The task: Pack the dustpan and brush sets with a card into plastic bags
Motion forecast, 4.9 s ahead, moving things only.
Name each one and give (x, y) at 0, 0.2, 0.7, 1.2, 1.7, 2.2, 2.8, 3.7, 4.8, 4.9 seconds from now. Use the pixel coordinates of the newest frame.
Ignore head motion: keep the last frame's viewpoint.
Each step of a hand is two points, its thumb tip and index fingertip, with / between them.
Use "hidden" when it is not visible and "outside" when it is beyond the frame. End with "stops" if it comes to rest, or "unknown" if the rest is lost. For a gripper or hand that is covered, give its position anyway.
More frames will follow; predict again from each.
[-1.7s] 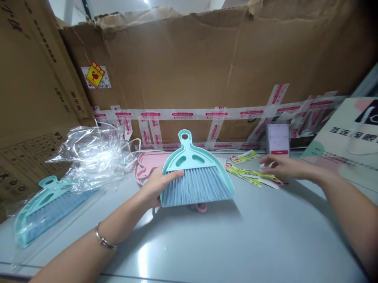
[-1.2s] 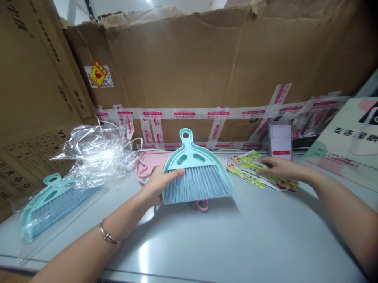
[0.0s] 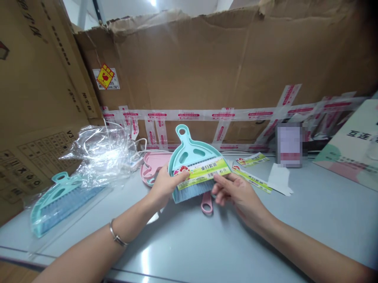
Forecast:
teal dustpan and brush set: (194, 165) (192, 159) (209, 170) (205, 172) (202, 180) (212, 168) (213, 165) (206, 169) (197, 164) (197, 162)
yellow-green label card: (201, 172) (196, 162) (216, 174) (213, 180) (212, 185) (220, 173) (222, 173) (213, 174) (198, 165) (200, 165)
clear plastic bag: (100, 146) (100, 146) (100, 146) (105, 141) (156, 135) (190, 140) (184, 146) (196, 155) (195, 158) (196, 159)
left hand: (191, 171)/(187, 164) (187, 164)/(184, 156) (156, 144)/(151, 136) (124, 144)/(116, 132) (161, 154)/(164, 133) (184, 174)/(194, 157) (145, 140)/(142, 141) (199, 188)/(197, 176) (185, 168)/(183, 163) (186, 164)/(184, 157)
right hand: (212, 175)/(217, 184) (217, 173)/(224, 186) (216, 176)/(215, 175) (213, 180)/(211, 182) (212, 183)/(210, 180) (219, 177)/(218, 168) (221, 176)/(220, 164) (215, 176)/(211, 175) (218, 178)/(213, 164) (218, 176)/(217, 167)

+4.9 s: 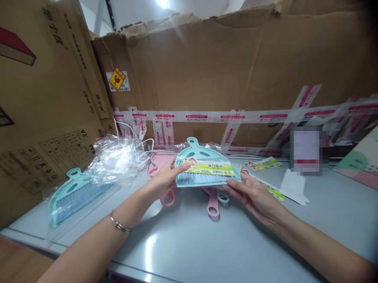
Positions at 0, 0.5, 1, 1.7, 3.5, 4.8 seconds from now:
teal dustpan and brush set: (204, 164) (212, 159) (213, 153) (212, 154) hidden outside
yellow-green label card: (208, 167) (215, 161) (218, 157) (211, 166) hidden hidden
clear plastic bag: (204, 161) (211, 165) (213, 160) (213, 151) hidden hidden
pink dustpan: (161, 163) (161, 163) (161, 163) (161, 163) (161, 163) (156, 170)
left hand: (193, 165)/(191, 158) (198, 171)/(190, 157) (195, 177)/(191, 161) (186, 165)/(182, 168) (169, 152)/(172, 154) (128, 127)/(129, 122)
right hand: (226, 179)/(225, 170) (231, 172)/(239, 179) unknown

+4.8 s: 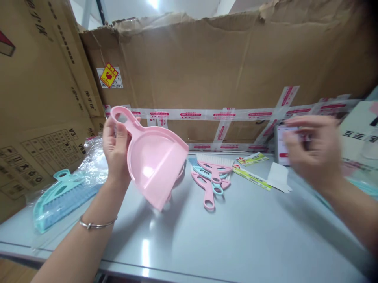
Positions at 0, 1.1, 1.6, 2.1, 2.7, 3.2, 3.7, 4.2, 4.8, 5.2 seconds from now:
pink dustpan: (155, 164) (199, 166) (199, 169) (194, 170) (203, 185) (207, 186) (205, 181) stops
pink brush with white bristles: (214, 167) hidden hidden (243, 148) (206, 171) (207, 175) (203, 171) stops
left hand: (125, 121)/(126, 116) (184, 158)/(182, 158) (183, 159)/(182, 159) (182, 160)/(183, 158) (202, 173)/(195, 166) (200, 173)/(195, 165) (196, 170)/(192, 163) stops

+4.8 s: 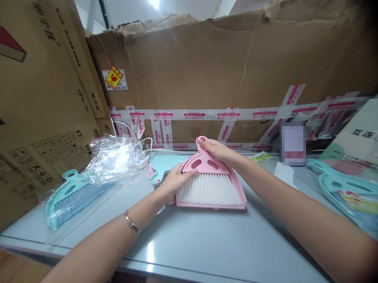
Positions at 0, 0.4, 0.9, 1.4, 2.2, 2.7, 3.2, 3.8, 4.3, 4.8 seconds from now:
pink dustpan: (209, 182) (209, 180) (204, 181) (206, 181) (201, 168) (202, 171) (202, 171) (203, 172) (200, 167) (200, 157)
pink brush with white bristles: (207, 172) (206, 170) (202, 172) (203, 173) (198, 162) (200, 164) (200, 164) (200, 163) (198, 161) (196, 151)
yellow-green label card: (284, 174) (284, 174) (284, 174) (284, 174) (284, 174) (283, 170) (282, 167) (205, 182) (209, 175) (202, 159)
left hand: (201, 169)/(198, 164) (200, 168)/(198, 164) (196, 169)/(196, 164) (198, 169)/(197, 164) (191, 160)/(190, 161) (193, 163)/(192, 164) (193, 163)/(191, 163) (195, 161)/(195, 165) (199, 170)/(196, 160) (193, 161)/(188, 154)
right hand: (195, 138)/(202, 149) (196, 145)/(201, 151) (194, 153)/(198, 154) (195, 147)/(200, 153) (248, 142)/(246, 146) unknown

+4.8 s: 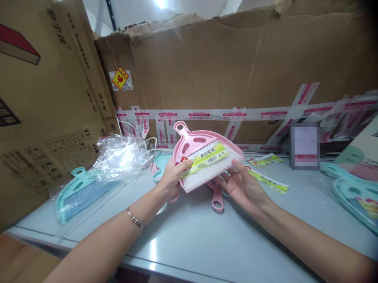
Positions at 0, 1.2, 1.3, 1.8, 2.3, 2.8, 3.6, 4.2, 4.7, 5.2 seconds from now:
pink dustpan: (204, 157) (216, 167) (211, 170) (211, 178) (206, 178) (206, 178) (221, 163) (206, 157) stops
pink brush with white bristles: (200, 152) (211, 159) (207, 163) (208, 170) (204, 169) (203, 167) (218, 157) (204, 153) stops
yellow-green label card: (205, 160) (223, 171) (222, 174) (220, 179) (214, 181) (215, 181) (226, 167) (210, 155) (207, 156) (207, 151)
clear plastic bag: (119, 152) (122, 142) (139, 133) (177, 138) (194, 144) (200, 147) (215, 153) (209, 158) (208, 162) (210, 162)
left hand: (197, 162)/(192, 154) (131, 146)/(131, 147) (140, 145)/(142, 146) (166, 149)/(168, 153) (190, 160)/(194, 161) (199, 170)/(207, 169) (195, 159)/(204, 164) (195, 164)/(195, 159) (196, 163)/(198, 160) (193, 165)/(194, 157)
right hand: (226, 159)/(222, 155) (222, 168)/(221, 157) (222, 169)/(218, 157) (218, 175)/(215, 169) (215, 177)/(211, 169) (212, 180)/(212, 172) (224, 170)/(226, 159) (225, 163)/(246, 172) (222, 167)/(224, 168) (246, 180)/(237, 144)

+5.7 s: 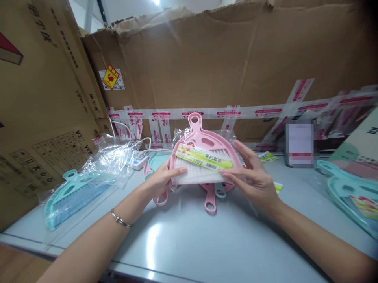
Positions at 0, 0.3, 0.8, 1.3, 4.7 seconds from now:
pink dustpan: (204, 155) (203, 150) (215, 144) (206, 145) (359, 194)
pink brush with white bristles: (202, 149) (201, 145) (213, 139) (205, 140) hidden
yellow-green label card: (204, 158) (203, 157) (215, 152) (206, 156) hidden
clear plastic bag: (205, 157) (204, 152) (218, 146) (208, 148) (348, 194)
teal dustpan: (158, 164) (158, 164) (158, 164) (158, 164) (178, 176)
left hand: (188, 169)/(187, 158) (187, 168)/(187, 152) (200, 198)/(197, 159) (186, 166)/(171, 141) (160, 149)/(165, 155)
right hand: (226, 174)/(224, 172) (222, 171)/(220, 172) (238, 166)/(236, 165) (234, 165)/(256, 138) (326, 142)/(315, 133)

